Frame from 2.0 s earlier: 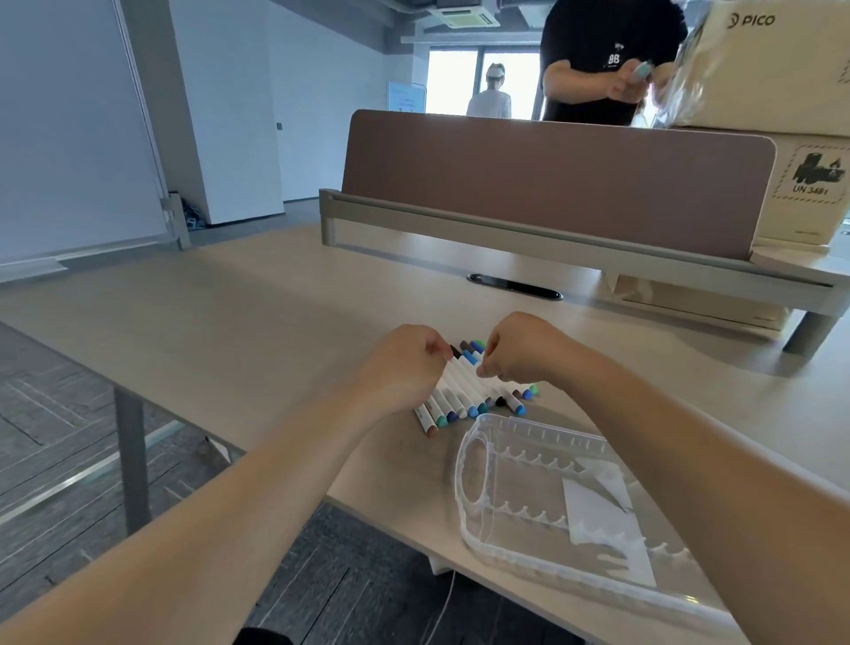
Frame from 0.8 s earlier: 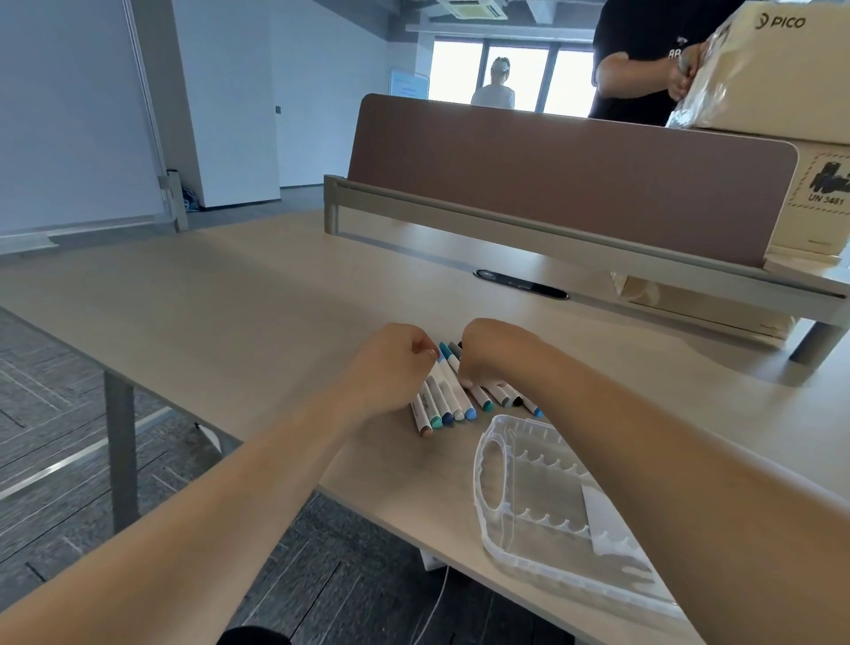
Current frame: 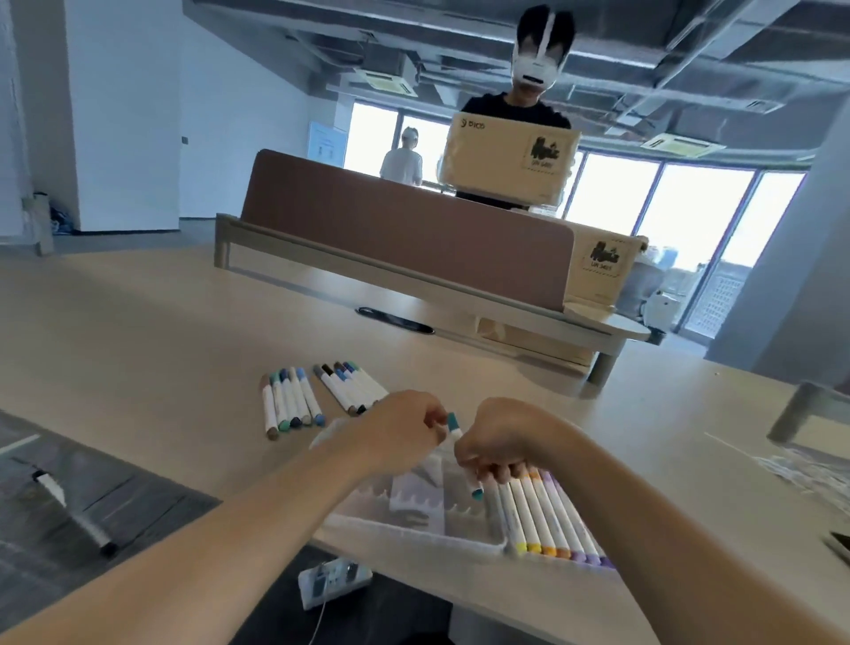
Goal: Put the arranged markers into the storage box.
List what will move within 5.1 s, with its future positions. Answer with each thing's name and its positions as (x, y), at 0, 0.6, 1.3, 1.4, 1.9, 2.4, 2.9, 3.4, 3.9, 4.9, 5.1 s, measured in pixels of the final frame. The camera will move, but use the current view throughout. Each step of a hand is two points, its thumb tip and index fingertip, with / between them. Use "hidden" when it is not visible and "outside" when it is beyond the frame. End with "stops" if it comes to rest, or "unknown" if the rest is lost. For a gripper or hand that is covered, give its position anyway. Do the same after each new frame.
teal-capped marker: (465, 456) (494, 508) stops
mint-green-capped marker: (279, 402) (279, 402) (279, 402) (279, 402) (279, 402) (279, 402) (276, 403) (366, 409) (489, 486) (477, 502) (476, 504)
left hand: (444, 426)/(448, 422) (501, 503)/(500, 482) (453, 438)/(466, 437) (422, 408)/(436, 414) (268, 355)/(287, 365) (251, 375)/(263, 391) (247, 382)/(260, 395) (330, 369)/(339, 386) (469, 451)/(472, 444) (486, 515)/(475, 494) (488, 517)/(481, 484)
right hand: (468, 459)/(479, 474) (499, 481)/(530, 509) (480, 461)/(488, 462) (448, 447)/(459, 449) (291, 395)/(304, 397) (283, 384)/(291, 388) (279, 387)/(283, 390) (367, 403)/(381, 413) (490, 482)/(506, 491) (482, 487)/(506, 503) (483, 486)/(506, 503)

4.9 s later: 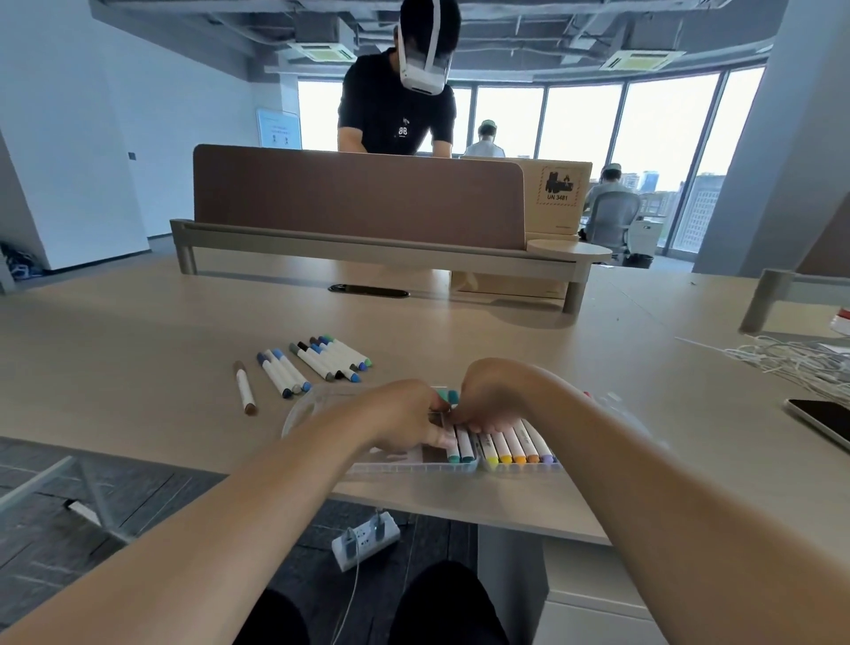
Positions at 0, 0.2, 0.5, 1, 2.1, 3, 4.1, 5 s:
green-capped marker: (349, 351) (349, 351) (349, 351) (349, 351) (426, 390) (439, 431) (430, 436) (430, 436)
left hand: (456, 439)/(448, 424) (458, 440)/(453, 415) (449, 418)/(446, 400) (335, 331)/(345, 338) (412, 390)/(420, 360) (452, 444)/(447, 424) (277, 333)/(292, 340) (304, 332)/(315, 338)
right hand: (454, 418)/(473, 425) (455, 417)/(474, 425) (453, 407)/(470, 416) (375, 353)/(375, 354) (434, 398)/(435, 399) (437, 423)/(458, 423) (311, 359)/(322, 361) (338, 350)/(350, 354)

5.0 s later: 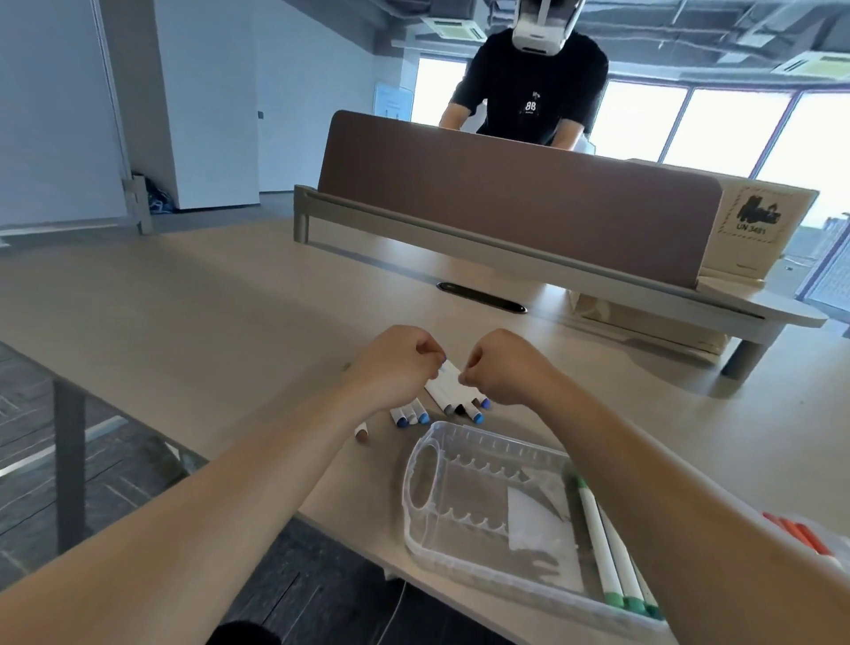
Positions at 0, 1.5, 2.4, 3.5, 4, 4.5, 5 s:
navy-capped marker: (397, 416) (390, 397) (554, 477) (586, 542) (580, 534) stops
royal-blue-capped marker: (475, 396) (475, 396) (475, 396) (475, 396) (475, 396) (475, 396) (496, 388)
left hand: (436, 353)/(448, 364) (378, 335)/(395, 342) (519, 428)/(520, 420) (608, 560)/(590, 522) (461, 357)/(474, 367) (454, 352)/(467, 360) (464, 366)/(473, 376)
right hand: (464, 378)/(475, 385) (386, 385)/(401, 384) (550, 466)/(568, 493) (580, 509)/(626, 534) (498, 401)/(505, 399) (483, 383)/(487, 388) (489, 378)/(500, 387)

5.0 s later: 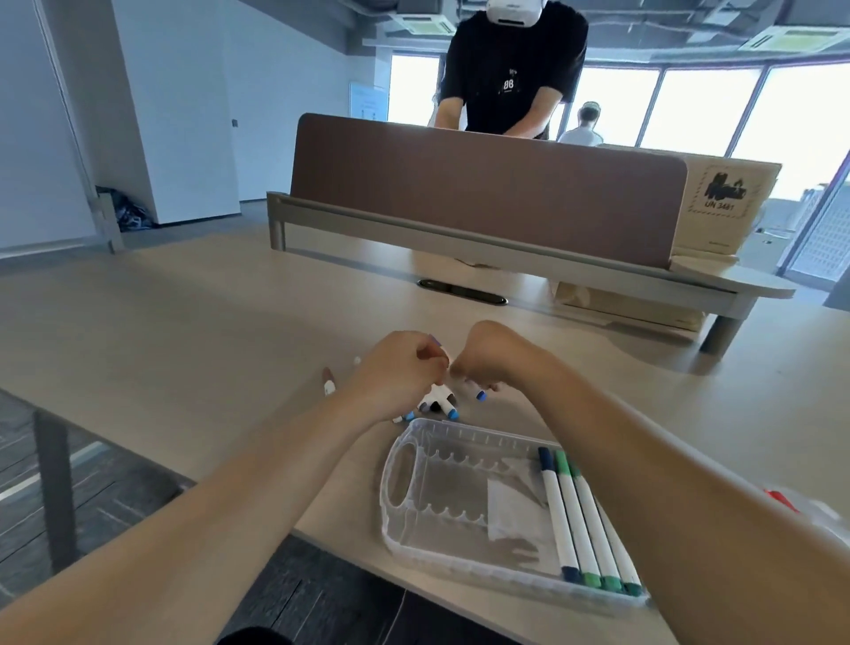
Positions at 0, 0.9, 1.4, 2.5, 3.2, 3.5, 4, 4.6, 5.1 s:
royal-blue-capped marker: (469, 382) (555, 522) (557, 528) (539, 515) stops
blue-capped marker: (445, 404) (445, 404) (445, 404) (445, 404) (436, 394) (468, 399) (536, 507) (527, 507) (525, 509)
left hand: (438, 362)/(448, 371) (561, 490)/(553, 457) (575, 528)/(557, 480) (406, 335)/(418, 348) (406, 353)/(417, 368) (438, 383)/(446, 381) (513, 489)/(525, 464) (531, 519)/(538, 459) (539, 535)/(537, 471)
right hand: (466, 372)/(476, 380) (561, 466)/(569, 487) (539, 501)/(581, 509) (441, 389)/(452, 385) (450, 402)/(459, 403) (485, 426)/(506, 437) (530, 526)/(567, 541) (534, 487)/(568, 514) (524, 498)/(568, 520)

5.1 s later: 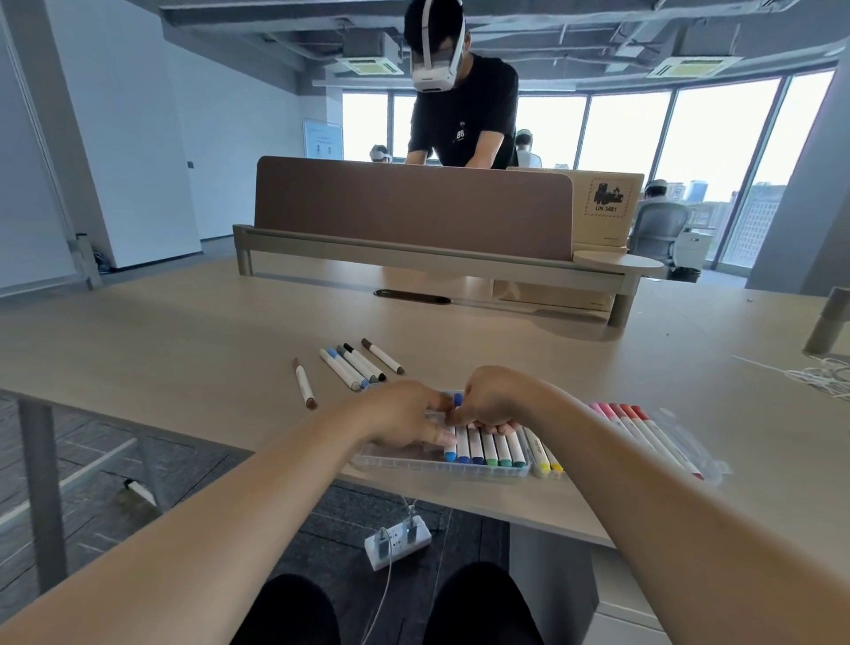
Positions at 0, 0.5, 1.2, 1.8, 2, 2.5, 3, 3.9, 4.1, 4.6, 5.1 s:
light-blue-capped marker: (349, 368) (349, 368) (349, 368) (358, 348) (403, 367) (436, 429) (439, 430) hidden hidden (436, 437) (436, 437)
brown-capped marker: (304, 383) (304, 383) (304, 383) (304, 383) (304, 383) (304, 383) (304, 383) (304, 383) (291, 385) (395, 390) (421, 431)
left hand: (455, 441)/(458, 406) (429, 383)/(430, 383) (313, 327)/(324, 339) (328, 331)/(336, 336) (375, 346)/(384, 347) (423, 408)/(439, 397) (446, 436)/(442, 419) (277, 345)/(286, 353) (268, 352)/(274, 361) (380, 370)/(384, 364) (438, 420)/(429, 421)
right hand: (447, 421)/(474, 428) (454, 400)/(464, 397) (357, 354)/(354, 353) (354, 344)/(369, 350) (403, 364)/(411, 381) (426, 406)/(458, 427) (437, 422)/(464, 425) (295, 367)/(312, 364) (302, 388)/(302, 385) (402, 380)/(413, 398) (429, 400)/(447, 417)

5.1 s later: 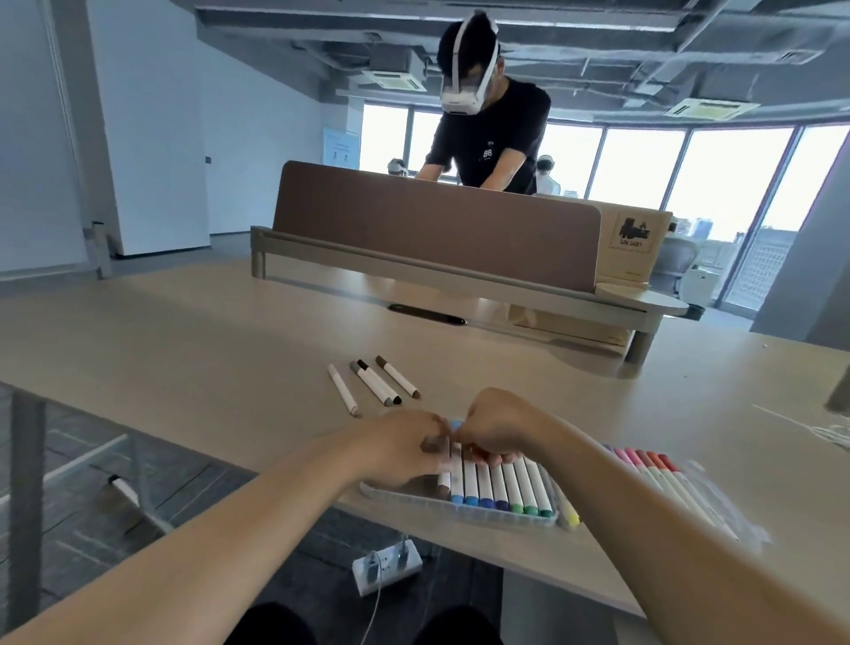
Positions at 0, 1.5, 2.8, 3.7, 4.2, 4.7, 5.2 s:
dark-brown-capped marker: (398, 376) (398, 376) (435, 436) (431, 467) (424, 462) stops
left hand: (464, 458)/(451, 456) (334, 358)/(347, 363) (413, 415)/(431, 399) (434, 450)/(432, 438) (339, 344)/(355, 351) (311, 354)/(317, 366) (340, 358)/(348, 367)
right hand: (452, 434)/(472, 454) (374, 372)/(382, 373) (435, 437)/(448, 451) (434, 449)/(453, 463) (384, 388)/(393, 390) (349, 366)/(360, 368) (376, 387)/(377, 380)

